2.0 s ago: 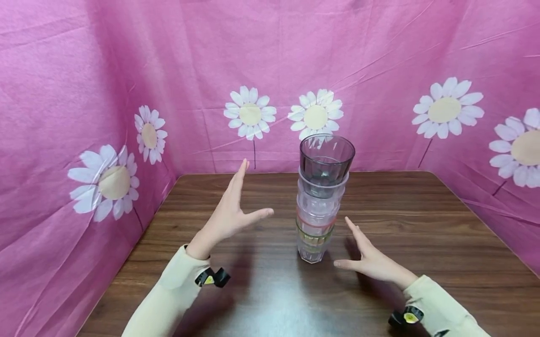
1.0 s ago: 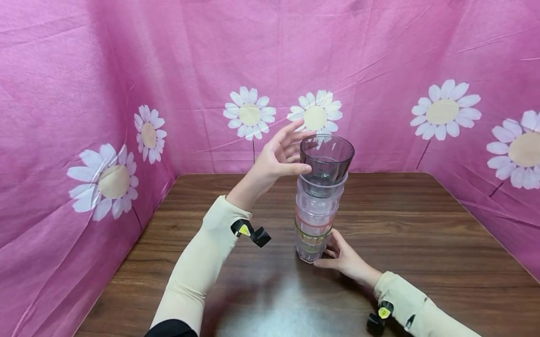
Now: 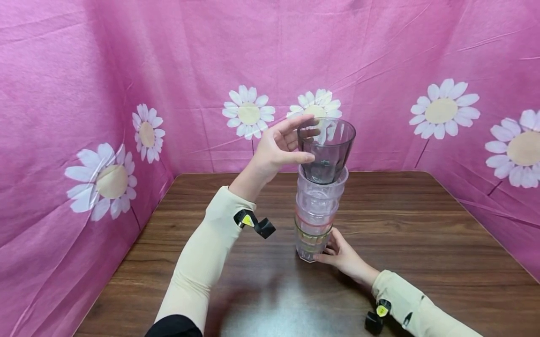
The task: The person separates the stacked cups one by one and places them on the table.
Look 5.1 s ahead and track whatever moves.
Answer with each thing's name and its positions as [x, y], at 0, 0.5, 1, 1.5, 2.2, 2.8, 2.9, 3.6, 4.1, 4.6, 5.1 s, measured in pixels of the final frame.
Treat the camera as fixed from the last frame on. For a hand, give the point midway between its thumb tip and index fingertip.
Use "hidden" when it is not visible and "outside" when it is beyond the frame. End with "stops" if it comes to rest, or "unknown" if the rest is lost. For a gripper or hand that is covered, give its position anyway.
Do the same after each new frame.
smoky gray cup: [326, 151] [314, 131] [285, 126] [257, 134] [232, 151] [209, 163] [207, 165] [191, 183] [185, 192] stops
left hand: [318, 138] [305, 117] [278, 113] [251, 124] [227, 143] [205, 158] [202, 160] [186, 180] [181, 191] [180, 194] [175, 189]

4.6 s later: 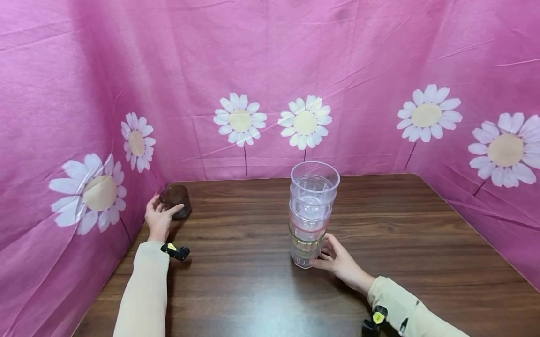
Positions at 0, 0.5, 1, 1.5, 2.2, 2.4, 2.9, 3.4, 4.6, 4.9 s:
left hand: [171, 202] [166, 198] [176, 174] [202, 160] [254, 155] [272, 160] [309, 172] [313, 176] [313, 174] [314, 180]

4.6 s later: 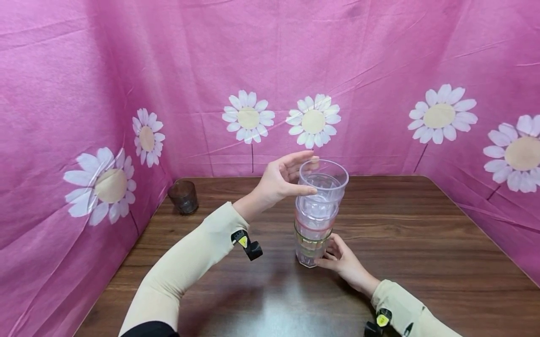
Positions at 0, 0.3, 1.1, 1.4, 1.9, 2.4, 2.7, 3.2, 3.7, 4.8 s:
clear faceted cup: [323, 185] [322, 185] [324, 184] [323, 182] [317, 171] [304, 156] [289, 150] [264, 158] [249, 169] [231, 189]
left hand: [320, 173] [321, 179] [325, 177] [324, 174] [316, 162] [300, 145] [285, 140] [261, 149] [247, 162] [231, 183]

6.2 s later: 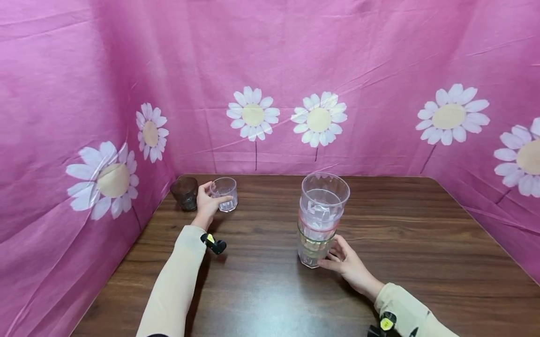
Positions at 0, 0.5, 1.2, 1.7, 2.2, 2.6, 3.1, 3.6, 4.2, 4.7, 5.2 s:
clear round cup: [324, 198] [324, 198] [324, 198] [324, 198] [324, 198] [324, 198] [324, 198] [325, 197] [325, 196] [327, 185] [317, 168]
left hand: [225, 191] [225, 190] [227, 170] [249, 161] [280, 163] [308, 175] [324, 190] [325, 192] [326, 190] [327, 176] [314, 161]

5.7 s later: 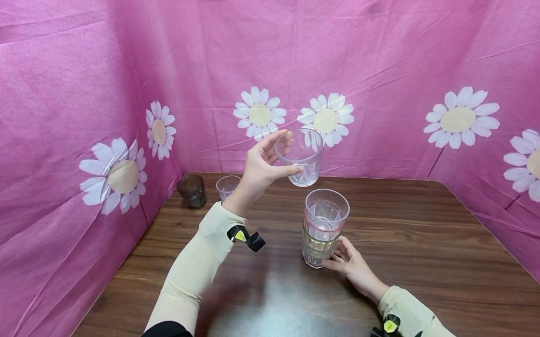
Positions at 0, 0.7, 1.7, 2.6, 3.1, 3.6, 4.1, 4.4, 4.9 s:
clear round cup: [300, 157] [283, 164] [274, 183] [271, 194] stops
left hand: [299, 149] [284, 154] [277, 178] [275, 190] [274, 191] [272, 173] [290, 170] [312, 184] [326, 204]

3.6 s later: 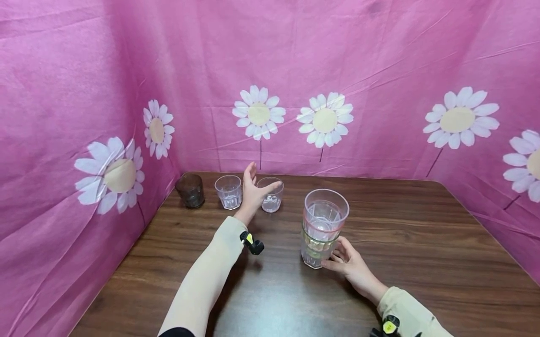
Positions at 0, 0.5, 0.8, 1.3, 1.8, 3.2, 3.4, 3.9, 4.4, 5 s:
clear faceted cup: [326, 212] [326, 212] [326, 212] [326, 212] [326, 211] [324, 193] [319, 188] [295, 181] [266, 184] [233, 193]
left hand: [271, 173] [290, 170] [312, 184] [326, 204] [328, 205] [322, 183] [315, 177] [290, 171] [261, 175] [230, 186]

